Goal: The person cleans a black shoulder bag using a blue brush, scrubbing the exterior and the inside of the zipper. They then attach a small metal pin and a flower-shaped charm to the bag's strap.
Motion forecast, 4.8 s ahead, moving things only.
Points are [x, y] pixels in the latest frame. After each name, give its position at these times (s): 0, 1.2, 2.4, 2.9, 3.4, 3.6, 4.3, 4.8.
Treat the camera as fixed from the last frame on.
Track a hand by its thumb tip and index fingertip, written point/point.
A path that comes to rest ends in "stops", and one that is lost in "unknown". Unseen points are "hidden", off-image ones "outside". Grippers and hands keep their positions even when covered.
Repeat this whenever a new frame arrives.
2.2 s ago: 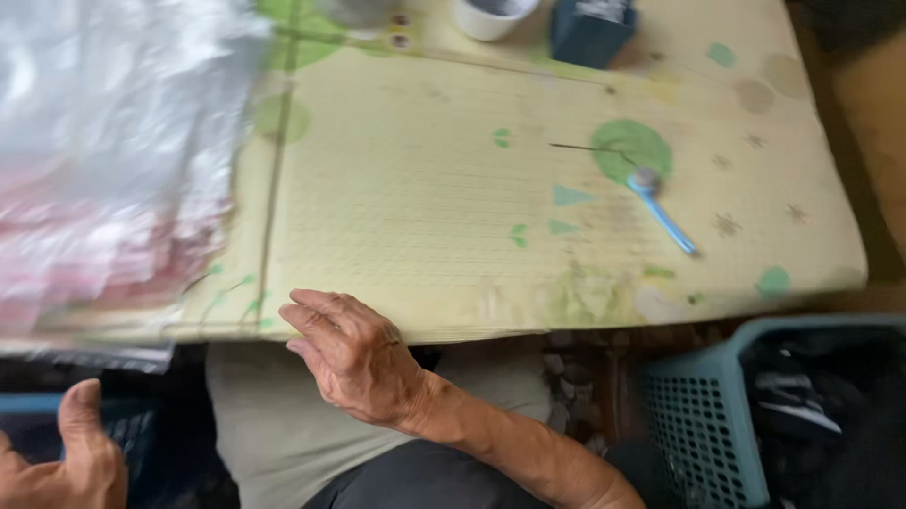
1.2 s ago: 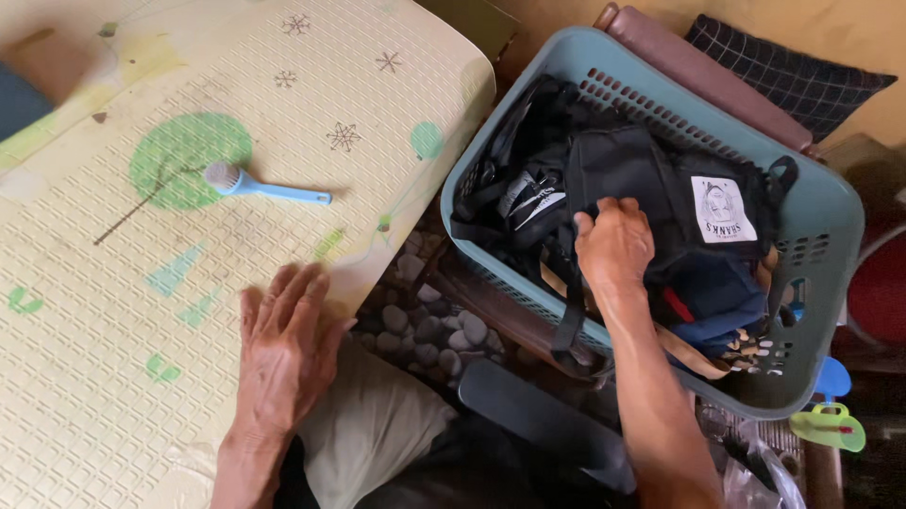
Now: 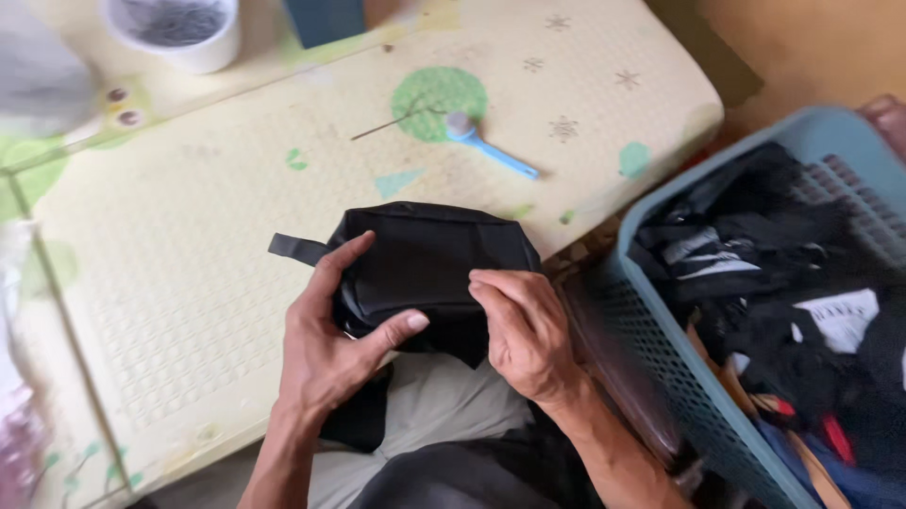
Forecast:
black shoulder bag with white patch: [432, 266] [466, 189] [465, 159] [464, 167] [459, 169] [458, 165] [444, 167] [449, 169]
blue brush: [490, 147] [490, 147] [649, 191] [559, 169] [612, 183] [479, 223] [401, 190] [563, 119]
left hand: [424, 324]/[358, 227] [423, 203]/[391, 223] [435, 194]/[421, 192] [436, 215]/[409, 171] [435, 228]/[389, 178] [433, 231]/[389, 177] [431, 235]/[337, 147] [430, 231]/[389, 177]
right hand: [486, 296]/[467, 286] [422, 324]/[418, 315] [646, 214]/[659, 198] [598, 211]/[584, 202] [626, 217]/[618, 224] [527, 258]/[518, 264] [438, 209]/[445, 222] [567, 145]/[574, 158]

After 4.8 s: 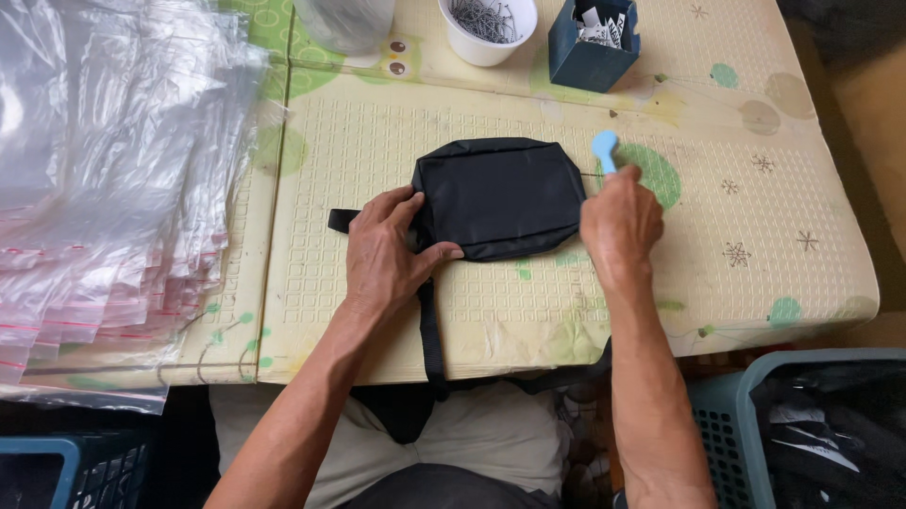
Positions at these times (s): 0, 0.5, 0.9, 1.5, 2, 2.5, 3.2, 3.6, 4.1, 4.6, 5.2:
blue brush: [607, 160] [610, 178] [542, 216] [633, 221] [438, 178] [575, 153] [507, 296] [561, 297] [588, 247] [498, 287] [504, 256]
left hand: [460, 254]/[422, 196] [460, 252]/[421, 196] [460, 252]/[421, 195] [461, 253]/[421, 196] [453, 255]/[397, 182] [460, 251]/[425, 197] [465, 251]/[437, 197] [477, 222]/[457, 236] [473, 194]/[445, 221] [473, 197]/[446, 222] [475, 201]/[447, 225]
right hand: [600, 182]/[602, 194] [600, 210]/[608, 222] [555, 248]/[551, 262] [625, 250]/[621, 266] [453, 198]/[463, 216] [578, 172]/[574, 194] [523, 320]/[514, 344] [568, 321]/[560, 342] [585, 263]/[579, 285] [505, 308]/[507, 332] [510, 282]/[508, 301]

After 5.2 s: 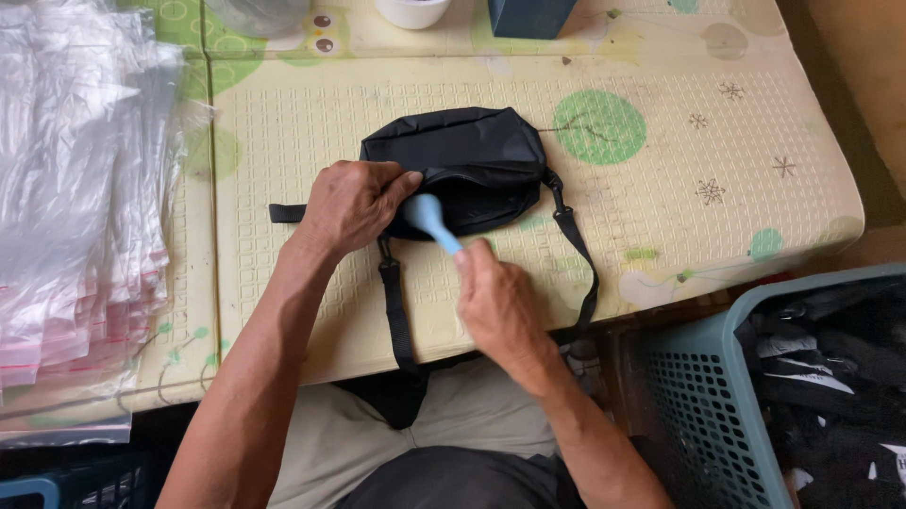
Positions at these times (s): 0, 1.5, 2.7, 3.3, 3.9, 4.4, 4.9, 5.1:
black shoulder bag with white patch: [453, 170] [454, 172] [510, 125] [511, 107] [457, 177] [452, 180] [458, 171] [452, 178]
blue brush: [439, 230] [616, 237] [625, 119] [597, 142] [529, 160] [437, 141] [387, 158] [424, 218]
left hand: [417, 175]/[394, 204] [422, 191]/[398, 210] [583, 148]/[572, 104] [482, 98]/[480, 72] [402, 210]/[367, 191] [401, 221]/[375, 191] [401, 224]/[368, 210] [401, 222]/[365, 193]
right hand: [465, 255]/[468, 274] [643, 261]/[637, 293] [640, 168]/[607, 202] [611, 189]/[582, 216] [544, 193]/[531, 214] [473, 165]/[466, 179] [415, 170]/[388, 143] [460, 227]/[427, 207]

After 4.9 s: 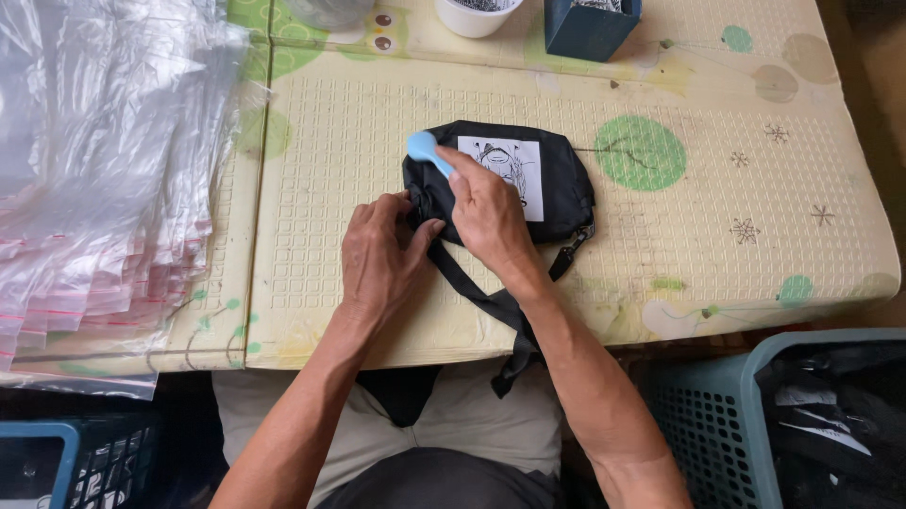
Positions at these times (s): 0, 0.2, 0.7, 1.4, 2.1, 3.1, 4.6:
black shoulder bag with white patch: [501, 181] [496, 187] [500, 185] [503, 183] [505, 187] [504, 185] [508, 201]
blue brush: [436, 160] [464, 222] [581, 244] [602, 187] [486, 215] [439, 172] [590, 244]
left hand: [439, 226]/[408, 208] [440, 223]/[409, 191] [431, 223]/[435, 195] stops
right hand: [462, 175]/[438, 146] [498, 235]/[468, 212] [602, 279]/[590, 244] [602, 237]/[595, 195] [517, 250]/[500, 206] [478, 213]/[454, 165] [613, 274]/[589, 243]

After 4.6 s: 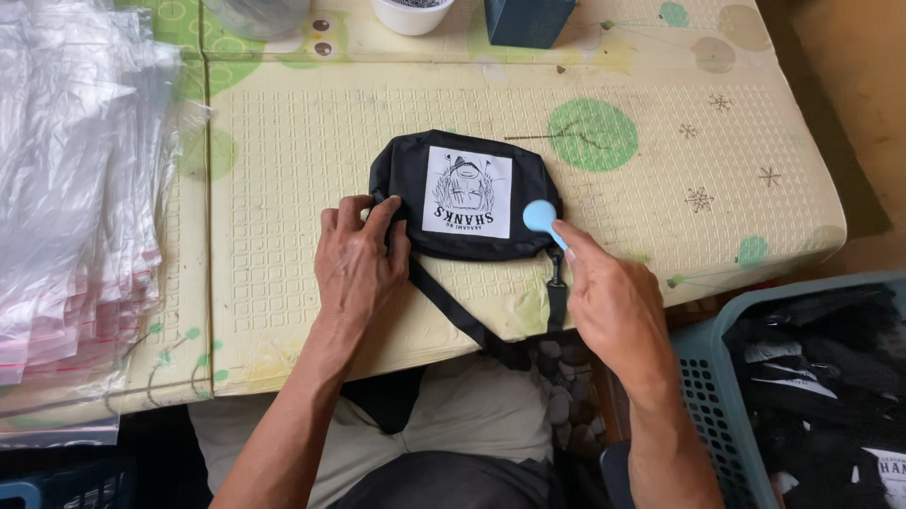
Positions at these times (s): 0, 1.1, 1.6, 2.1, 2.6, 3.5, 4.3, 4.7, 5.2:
black shoulder bag with white patch: [466, 194] [456, 178] stops
blue brush: [549, 228] [516, 140] [514, 137] [422, 129] [423, 139] [576, 146] [595, 179] [529, 126] [570, 142]
left hand: [399, 224]/[395, 201] [397, 159]/[376, 133] [413, 187]/[401, 164] [408, 192]/[395, 164] [407, 192]/[395, 163] [413, 182]/[372, 142] [520, 132]/[510, 135] [507, 150]/[489, 131] [507, 154]/[486, 130]
right hand: [574, 255]/[549, 227] [522, 175]/[516, 142] [526, 170]/[518, 140] [448, 144]/[430, 120] [451, 152]/[434, 125] [587, 184]/[583, 154] [598, 211]/[603, 182] [547, 141]/[536, 121] [590, 166]/[573, 141]

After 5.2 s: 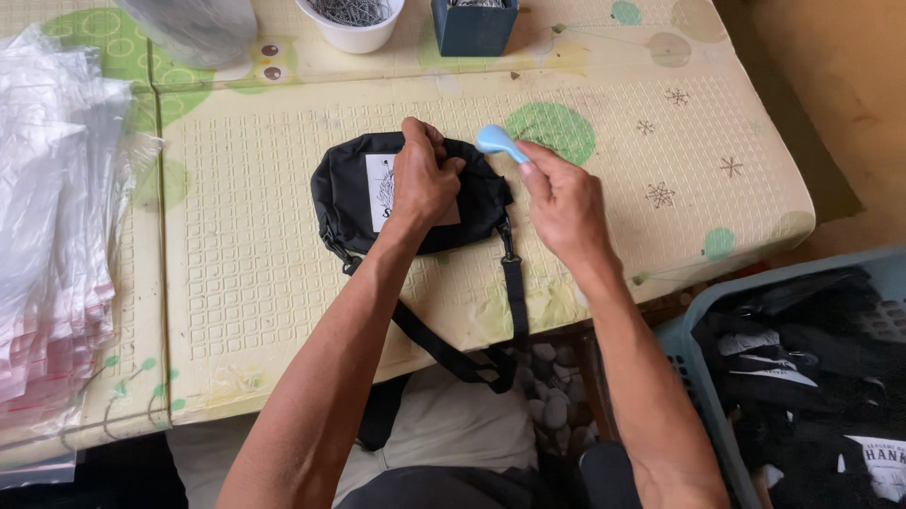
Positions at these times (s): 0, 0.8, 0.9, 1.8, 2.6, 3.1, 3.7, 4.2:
blue brush: [508, 147] [366, 284] [378, 260] [440, 261] [417, 255] [378, 259] [382, 308] [510, 231]
left hand: [461, 162]/[436, 140] [461, 133]/[466, 143] [459, 134]/[464, 140] [416, 190]/[410, 192] [408, 187]/[404, 199] [409, 185]/[399, 200] [418, 198]/[409, 211] [419, 203]/[413, 213]
right hand: [529, 169]/[512, 146] [383, 292]/[371, 260] [414, 296]/[396, 269] [465, 291]/[450, 260] [435, 285]/[425, 256] [393, 283]/[382, 248] [426, 326]/[405, 292] [516, 276]/[507, 241]

